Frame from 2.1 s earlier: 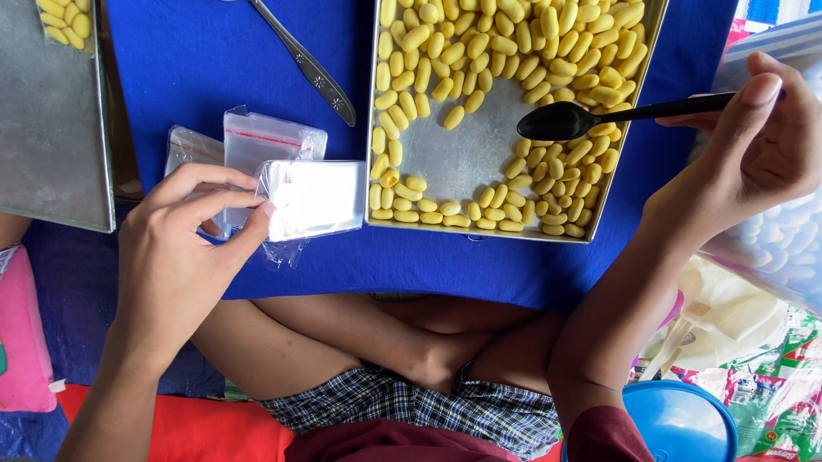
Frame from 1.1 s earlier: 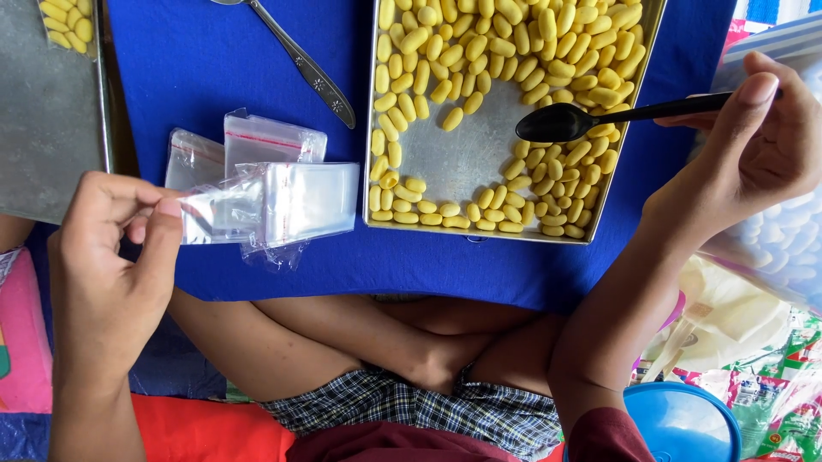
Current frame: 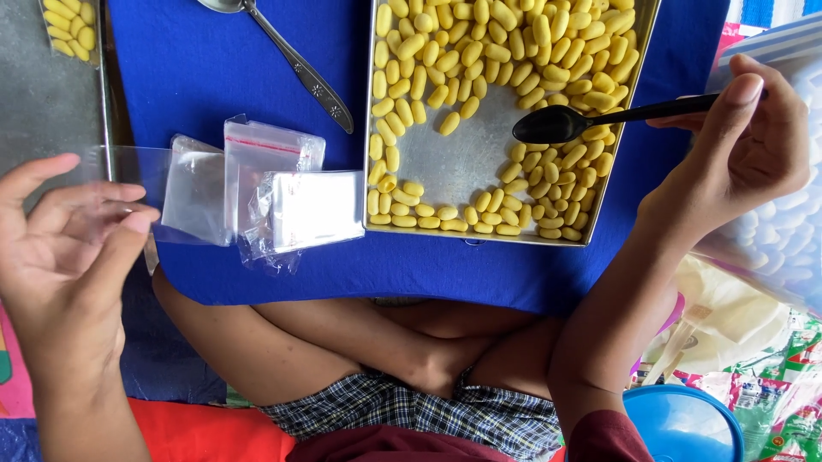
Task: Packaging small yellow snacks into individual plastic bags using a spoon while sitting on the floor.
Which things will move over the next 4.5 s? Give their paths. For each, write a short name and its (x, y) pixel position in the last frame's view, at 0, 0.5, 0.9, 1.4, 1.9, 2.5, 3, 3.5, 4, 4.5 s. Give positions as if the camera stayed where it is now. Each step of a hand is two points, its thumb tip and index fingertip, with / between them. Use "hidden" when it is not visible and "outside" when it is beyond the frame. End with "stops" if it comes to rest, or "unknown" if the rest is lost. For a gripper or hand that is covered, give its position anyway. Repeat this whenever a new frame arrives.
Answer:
black plastic spoon: (618, 115) (620, 113) (618, 117) (622, 114) (619, 115) (617, 116) (612, 117) (610, 116) (591, 112) (614, 112)
small clear plastic bag: (152, 195) (216, 242) (332, 246) (329, 222) (356, 239) (363, 261) (371, 254) (375, 231) (370, 235) (380, 240)
left hand: (145, 225)/(65, 158) (211, 263)/(150, 201) (317, 238)/(266, 184) (356, 230)/(338, 217) (373, 241)/(347, 211) (336, 270)/(328, 267) (367, 282)/(350, 243) (397, 243)/(389, 230) (408, 249)/(384, 227) (415, 254)/(386, 235)
right hand: (746, 89)/(739, 64) (749, 80)/(740, 56) (739, 80)/(730, 61) (742, 78)/(735, 58) (741, 78)/(735, 59) (738, 79)/(731, 60) (730, 80)/(725, 60) (723, 78)/(717, 62) (690, 70)/(679, 65) (722, 67)/(711, 63)

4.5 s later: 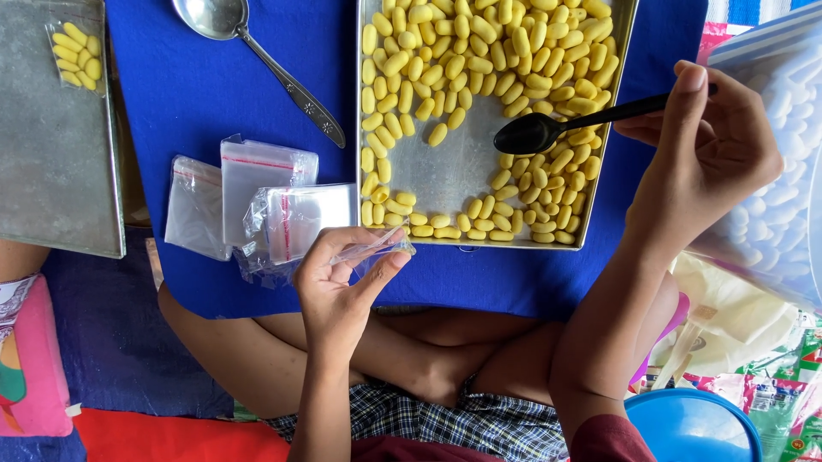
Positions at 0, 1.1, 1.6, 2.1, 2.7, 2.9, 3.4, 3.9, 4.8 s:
black plastic spoon: (593, 118) (595, 140) (532, 136) (482, 147) (454, 157) (480, 145) (558, 133) (593, 145) (546, 159)
small clear plastic bag: (370, 249) (373, 252) (371, 250) (367, 246) (367, 242) (372, 231) (394, 212) (421, 213) (441, 209)
left hand: (405, 262)/(376, 244) (405, 260)/(378, 248) (403, 258)/(377, 247) (398, 253)/(374, 240) (398, 252)/(373, 238) (401, 250)/(376, 232) (415, 234)/(392, 217) (443, 233)/(419, 212) (460, 241)/(438, 205)
right hand: (694, 71)/(686, 67) (649, 86)/(662, 73) (583, 83)/(587, 89) (517, 100)/(527, 108) (482, 118)/(489, 126) (518, 102)/(519, 111) (629, 83)/(631, 92) (699, 94)/(699, 102) (613, 110)/(621, 117)

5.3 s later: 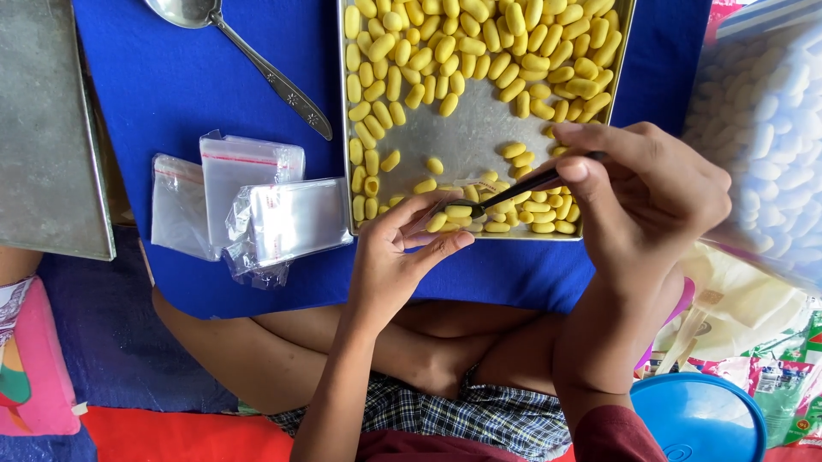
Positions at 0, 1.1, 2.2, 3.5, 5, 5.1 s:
black plastic spoon: (520, 187) (549, 212) (653, 100) (539, 88) (561, 156) (565, 156)
small clear plastic bag: (450, 216) (444, 214) (396, 207) (401, 200) (452, 198) (454, 199)
left hand: (469, 243)/(460, 199) (463, 238)/(445, 201) (408, 229)/(394, 192) (419, 227)/(403, 186) (471, 228)/(455, 181) (472, 230)/(457, 181)
right hand: (556, 152)/(571, 127) (621, 234)/(637, 186) (779, 75)/(778, 58) (615, 42)/(610, 57) (658, 110)/(673, 96) (662, 112)/(674, 95)

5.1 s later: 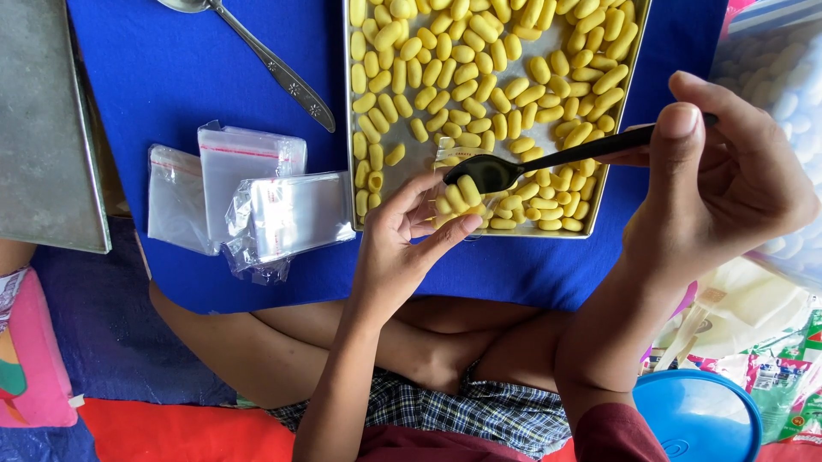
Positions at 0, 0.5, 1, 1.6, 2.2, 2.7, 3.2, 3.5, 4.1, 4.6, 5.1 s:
black plastic spoon: (572, 153) (578, 163) (583, 179) (681, 90) (590, 86) (530, 99) (578, 106) (578, 127) (575, 163) (595, 164) (612, 170)
small clear plastic bag: (456, 196) (459, 203) (456, 202) (412, 192) (413, 190) (412, 184) (429, 187) (457, 198) (462, 203) (462, 205) (457, 212)
left hand: (475, 228)/(460, 178) (464, 220)/(461, 183) (473, 237)/(453, 189) (431, 213)/(420, 179) (436, 218)/(424, 177) (432, 216)/(421, 173) (453, 217)/(446, 171) (473, 225)/(469, 188) (484, 233)/(474, 185) (479, 227)/(469, 189) (470, 219)/(474, 196)
right hand: (675, 108)/(688, 91) (694, 139)/(718, 106) (713, 181)/(739, 140) (800, 65)/(809, 51) (681, 34)/(676, 39) (587, 50)/(587, 55) (695, 47)/(692, 51) (702, 64)/(704, 69) (663, 136)/(699, 94) (724, 166)/(767, 118) (756, 175)/(786, 126)

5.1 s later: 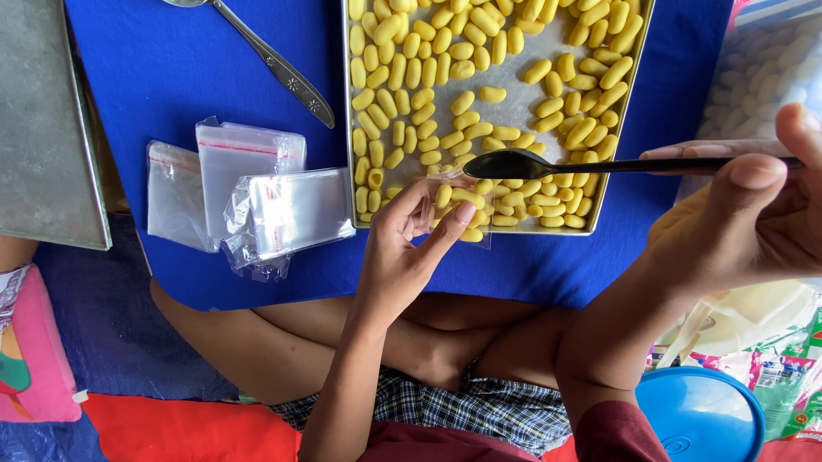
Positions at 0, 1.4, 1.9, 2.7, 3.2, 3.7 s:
black plastic spoon: (616, 166) (670, 126) (669, 118) (665, 104) stops
small clear plastic bag: (459, 208) hidden hidden (42, 35) stops
right hand: (767, 171)/(798, 120) outside outside outside/(813, 84) outside/(808, 87) outside/(803, 84)

